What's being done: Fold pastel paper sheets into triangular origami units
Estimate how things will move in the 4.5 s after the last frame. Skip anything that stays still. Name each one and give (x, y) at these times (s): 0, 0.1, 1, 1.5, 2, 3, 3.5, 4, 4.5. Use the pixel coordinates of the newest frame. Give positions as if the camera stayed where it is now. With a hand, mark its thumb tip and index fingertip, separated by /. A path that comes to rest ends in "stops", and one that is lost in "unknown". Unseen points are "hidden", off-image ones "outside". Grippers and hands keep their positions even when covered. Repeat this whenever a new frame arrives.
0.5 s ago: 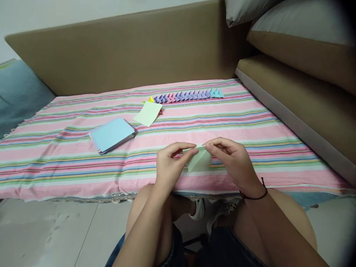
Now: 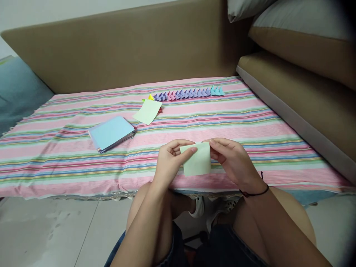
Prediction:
pale green paper sheet: (196, 159) (195, 159) (199, 169) (199, 161) (202, 157) (204, 161) (204, 158) (207, 162) (192, 149)
left hand: (197, 149)/(195, 145) (196, 148)/(193, 145) (196, 150)/(198, 153) (185, 150)/(189, 154) (198, 149)/(192, 141) (188, 151)/(191, 154) (205, 154)/(197, 143) (204, 156)/(200, 157) (193, 147)/(190, 144)
right hand: (209, 140)/(204, 144) (209, 140)/(203, 143) (201, 149)/(201, 155) (207, 144)/(207, 148) (213, 139)/(213, 143) (210, 144)/(210, 149) (211, 142)/(211, 146) (208, 143)/(207, 144) (197, 155)/(198, 146)

